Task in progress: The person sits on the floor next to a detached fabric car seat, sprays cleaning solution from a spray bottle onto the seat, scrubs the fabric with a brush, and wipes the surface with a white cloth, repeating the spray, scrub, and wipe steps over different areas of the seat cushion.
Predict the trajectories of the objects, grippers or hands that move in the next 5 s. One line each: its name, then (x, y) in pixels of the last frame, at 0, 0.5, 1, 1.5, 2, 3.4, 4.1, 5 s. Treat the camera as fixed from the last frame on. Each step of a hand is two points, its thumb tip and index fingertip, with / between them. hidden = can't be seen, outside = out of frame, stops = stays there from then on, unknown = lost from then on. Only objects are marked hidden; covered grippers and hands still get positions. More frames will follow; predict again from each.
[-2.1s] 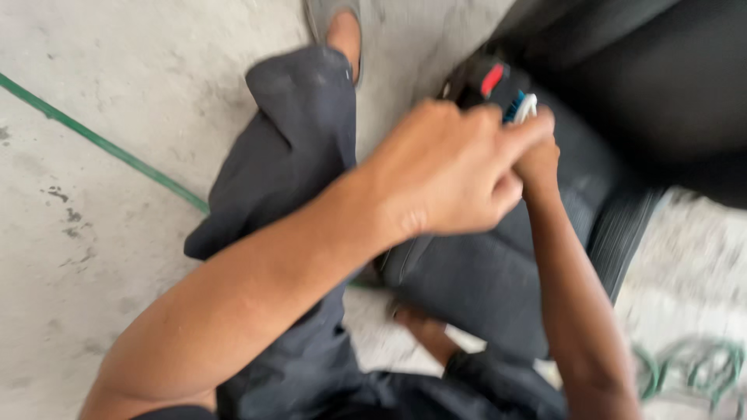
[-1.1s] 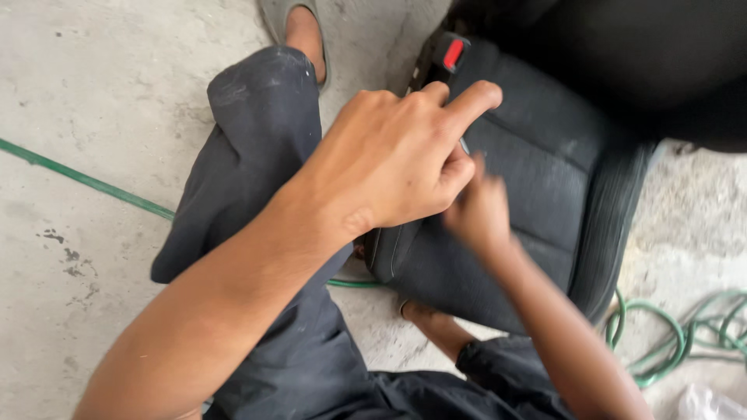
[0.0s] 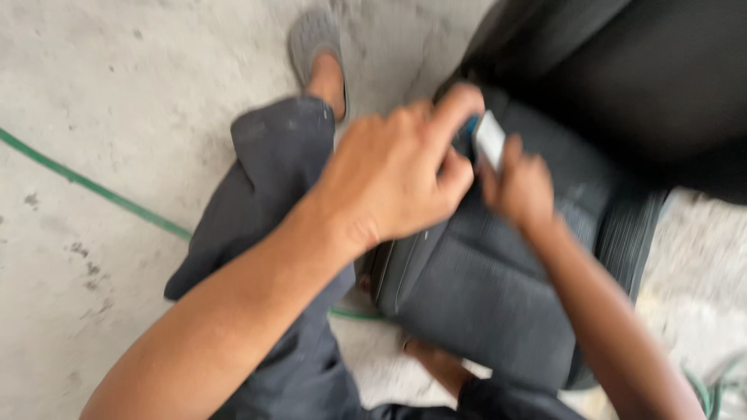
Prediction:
white scrub brush with blue bristles: (487, 142) (458, 200) (516, 143) (507, 143) (516, 100) (501, 109) (434, 261) (426, 276)
small black spray bottle: hidden (469, 99) (466, 98) (454, 82) (445, 109) (462, 111) (465, 139) (433, 145)
left hand: (463, 143)/(488, 83) (467, 120)/(479, 59) (470, 117)/(481, 55) (460, 104)/(473, 40) (454, 118)/(467, 58) (475, 126)/(486, 75) (478, 148)/(495, 98) (452, 149)/(456, 114)
right hand: (480, 165)/(511, 147) (468, 193)/(485, 165) (498, 174)/(517, 158) (488, 168)/(508, 153) (519, 125)/(543, 111) (497, 126)/(521, 118) (434, 261)/(457, 257) (421, 287)/(447, 290)

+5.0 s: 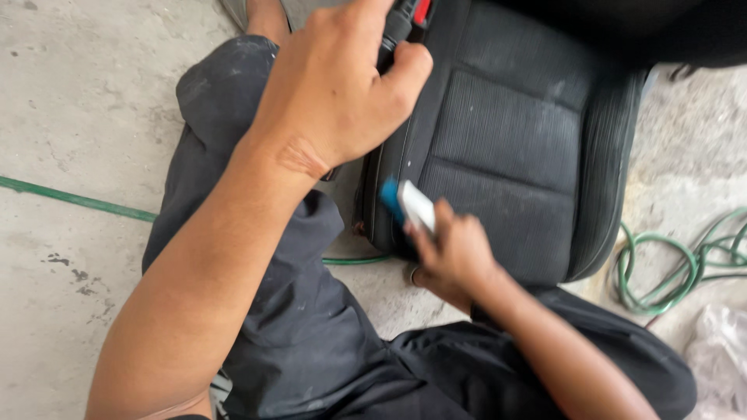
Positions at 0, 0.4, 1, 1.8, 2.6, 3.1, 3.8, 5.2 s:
white scrub brush with blue bristles: (413, 208) (410, 215) (382, 226) (490, 18) (465, 87) (401, 216) hidden (428, 143)
small black spray bottle: (386, 49) (389, 57) (368, 84) (380, 25) (433, 81) (466, 69) (446, 45) (467, 14)
left hand: (407, 49)/(405, 3) (410, 57)/(408, 10) (383, 74)/(404, 8) (386, 33)/outside (449, 91)/(475, 30) (474, 78)/(497, 14) (465, 55)/outside (473, 28)/outside
right hand: (410, 219)/(437, 217) (406, 229)/(435, 230) (386, 247)/(414, 241) (474, 17)/(499, 27) (457, 90)/(473, 111) (416, 217)/(441, 201) (440, 112)/(448, 104) (428, 130)/(453, 119)

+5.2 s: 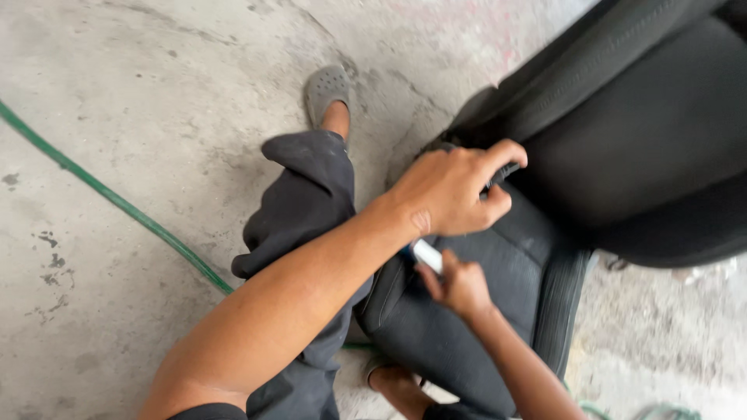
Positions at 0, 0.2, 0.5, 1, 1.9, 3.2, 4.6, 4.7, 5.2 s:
white scrub brush with blue bristles: (427, 255) (449, 247) (413, 270) (391, 301) (361, 373) (415, 262) (484, 312) (479, 312) (389, 315)
small black spray bottle: (493, 182) (487, 192) (481, 191) (473, 197) (458, 208) hidden (439, 235) (432, 225) (436, 229)
left hand: (494, 191)/(514, 154) (495, 203)/(519, 169) (485, 205)/(510, 174) unknown
right hand: (431, 245)/(451, 244) (426, 251)/(444, 249) (415, 285)/(439, 280) (399, 304)/(425, 299) (378, 378)/(397, 356) (420, 288)/(424, 280) (467, 324)/(488, 328) (464, 322)/(484, 327) (399, 339)/(415, 328)

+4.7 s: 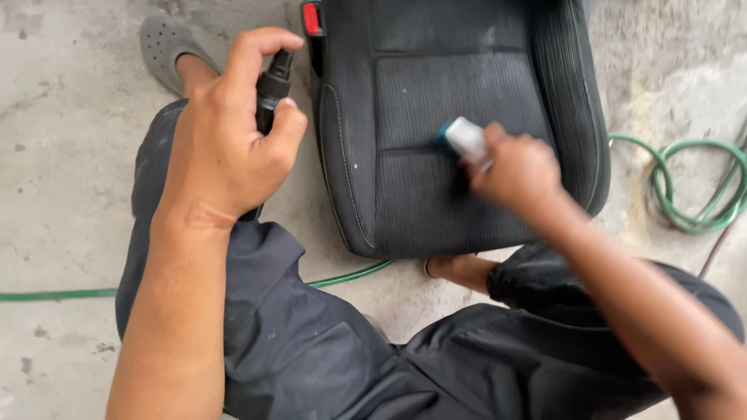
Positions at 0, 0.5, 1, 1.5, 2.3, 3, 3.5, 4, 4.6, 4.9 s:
white scrub brush with blue bristles: (467, 140) (380, 211) (383, 252) (390, 33) outside outside (392, 9) (371, 12) (377, 0) outside
small black spray bottle: (267, 112) (293, 107) (281, 102) (268, 90) (280, 100) (283, 99) (286, 90) (279, 93) (286, 86) (293, 89)
left hand: (289, 106)/(292, 40) (308, 104)/(308, 45) (300, 99)/(295, 34) (284, 86)/(275, 19) (286, 96)/(279, 26) (294, 94)/(286, 29) (296, 92)/(287, 24) (288, 90)/(282, 21) (299, 89)/(293, 24) (307, 82)/(302, 15)
right hand: (457, 163)/(482, 151) (404, 224)/(413, 204) (400, 259)/(401, 234) (394, 59)/(409, 29) outside (393, 11)/outside (401, 27)/(416, 5) (384, 21)/outside stops

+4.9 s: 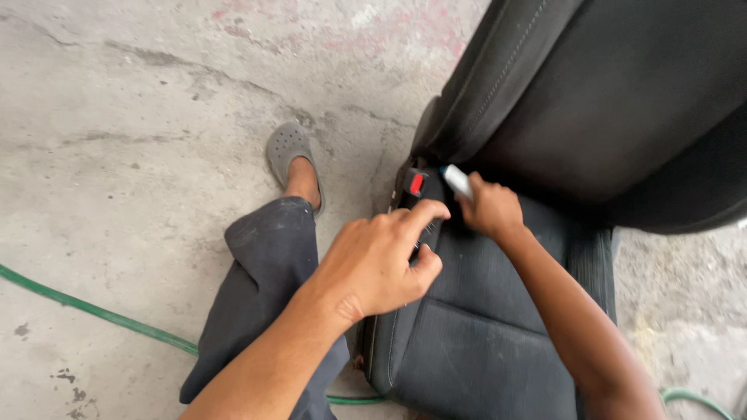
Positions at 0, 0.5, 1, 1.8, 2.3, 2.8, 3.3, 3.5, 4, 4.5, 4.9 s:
white scrub brush with blue bristles: (458, 182) (452, 184) (459, 174) (443, 196) (412, 265) (381, 333) (433, 405) outside outside outside outside
small black spray bottle: (417, 251) (427, 247) (406, 241) (415, 234) (407, 228) (409, 230) (358, 240) (351, 257) (412, 299) (449, 269) (450, 233)
left hand: (429, 252)/(444, 211) (436, 255)/(453, 211) (418, 241)/(434, 201) (426, 239)/(441, 198) (420, 233)/(430, 190) (420, 236)/(431, 194) (383, 240)/(390, 193) (389, 253)/(393, 203) (455, 277)/(461, 230) (491, 264)/(479, 234) (488, 205)/(486, 196)
right hand: (460, 197)/(474, 187) (450, 195)/(462, 185) (463, 189)/(473, 180) (435, 215)/(446, 205) (420, 284)/(427, 275) (418, 352)/(418, 324) outside outside outside outside outside

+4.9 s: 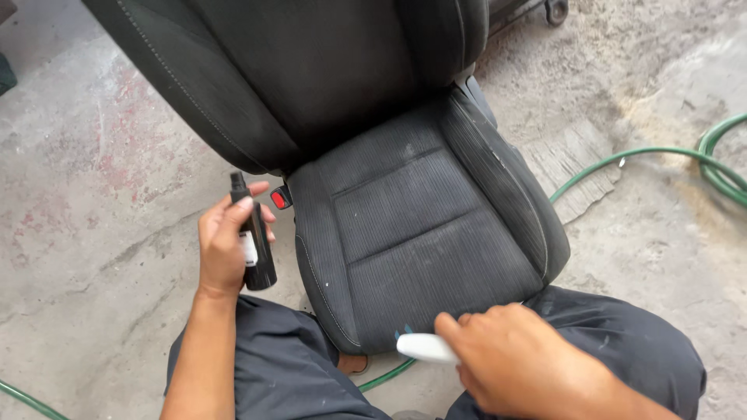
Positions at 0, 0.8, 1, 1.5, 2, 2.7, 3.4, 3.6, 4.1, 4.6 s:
white scrub brush with blue bristles: (427, 348) (401, 409) (397, 401) hidden hidden (394, 406) (397, 408) hidden hidden hidden
small black spray bottle: (252, 238) (354, 221) (416, 206) (445, 176) (410, 148) (400, 143) (419, 188) (445, 228) (459, 242) (473, 279)
left hand: (248, 202)/(269, 187) (371, 191)/(373, 161) (431, 182)/(433, 158) (452, 173)/(453, 150) (418, 141)/(413, 117) (407, 138)/(402, 114) (430, 181)/(431, 154) (455, 222)/(461, 200) (471, 238)/(481, 215) (485, 269)/(499, 249)
right hand: (470, 366)/(464, 343) (433, 405)/(445, 397) (425, 398)/(434, 384) (428, 399)/(436, 386) (429, 402)/(434, 390) (427, 411)/(433, 390) (427, 410)/(433, 393) (423, 410)/(432, 398) (416, 388)/(418, 387) (418, 389)/(421, 389)

